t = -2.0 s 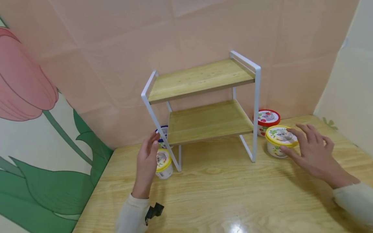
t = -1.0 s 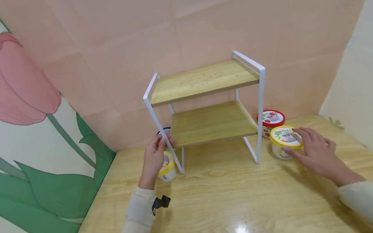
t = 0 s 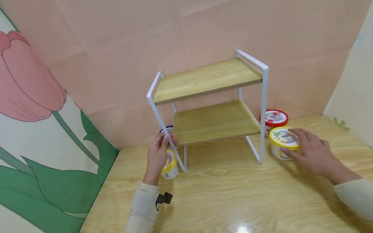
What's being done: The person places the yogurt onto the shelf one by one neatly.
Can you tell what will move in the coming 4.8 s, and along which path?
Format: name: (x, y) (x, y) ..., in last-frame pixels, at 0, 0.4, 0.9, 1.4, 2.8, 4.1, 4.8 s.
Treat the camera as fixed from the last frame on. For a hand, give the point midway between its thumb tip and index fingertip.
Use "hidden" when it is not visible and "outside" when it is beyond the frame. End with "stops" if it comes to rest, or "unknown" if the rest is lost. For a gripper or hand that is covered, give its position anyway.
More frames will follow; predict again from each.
yellow-lidded yogurt cup: (284, 143) (285, 144) (292, 150) (294, 153) (299, 161) (289, 164) (279, 166)
right hand: (293, 140) (295, 141) (303, 146) (306, 148) (314, 156) (304, 160) (293, 162)

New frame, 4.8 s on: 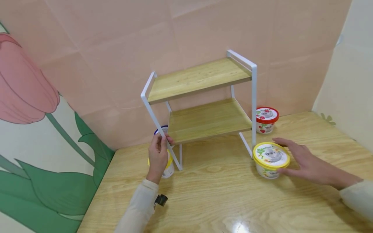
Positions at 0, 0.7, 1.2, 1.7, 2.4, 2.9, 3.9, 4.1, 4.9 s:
yellow-lidded yogurt cup: (270, 161) (264, 162) (261, 164) (258, 165) (258, 166) (258, 164) stops
right hand: (283, 156) (277, 158) (273, 160) (269, 160) (270, 163) (270, 161) (269, 162) stops

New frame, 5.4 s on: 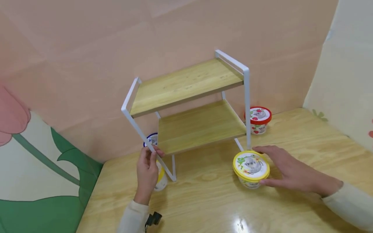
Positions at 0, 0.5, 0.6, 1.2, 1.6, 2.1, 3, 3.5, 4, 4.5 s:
right hand: (264, 167) (264, 167) (264, 167) (263, 167) (262, 168) (260, 170) (259, 173) (259, 170) (259, 166) (260, 165)

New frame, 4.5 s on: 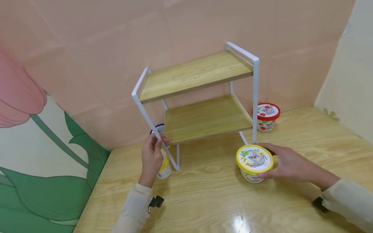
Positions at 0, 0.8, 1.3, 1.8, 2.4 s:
yellow-lidded yogurt cup: (254, 164) (254, 158) (255, 155) (256, 153) (258, 149)
right hand: (264, 160) (264, 156) (265, 153) (267, 150) (270, 146)

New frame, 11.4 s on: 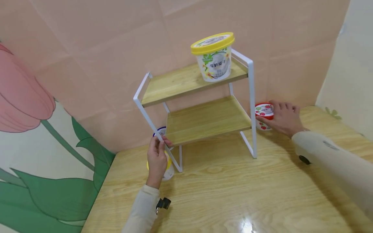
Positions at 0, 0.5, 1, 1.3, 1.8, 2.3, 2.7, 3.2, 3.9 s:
red-lidded yogurt cup: (265, 116) (269, 119) (271, 122) (275, 126) (286, 134) (288, 142) (291, 148) (291, 151) (292, 151)
right hand: (271, 110) (276, 114) (279, 122) (283, 124) (294, 131) (296, 137) (299, 143) (301, 144) (303, 146)

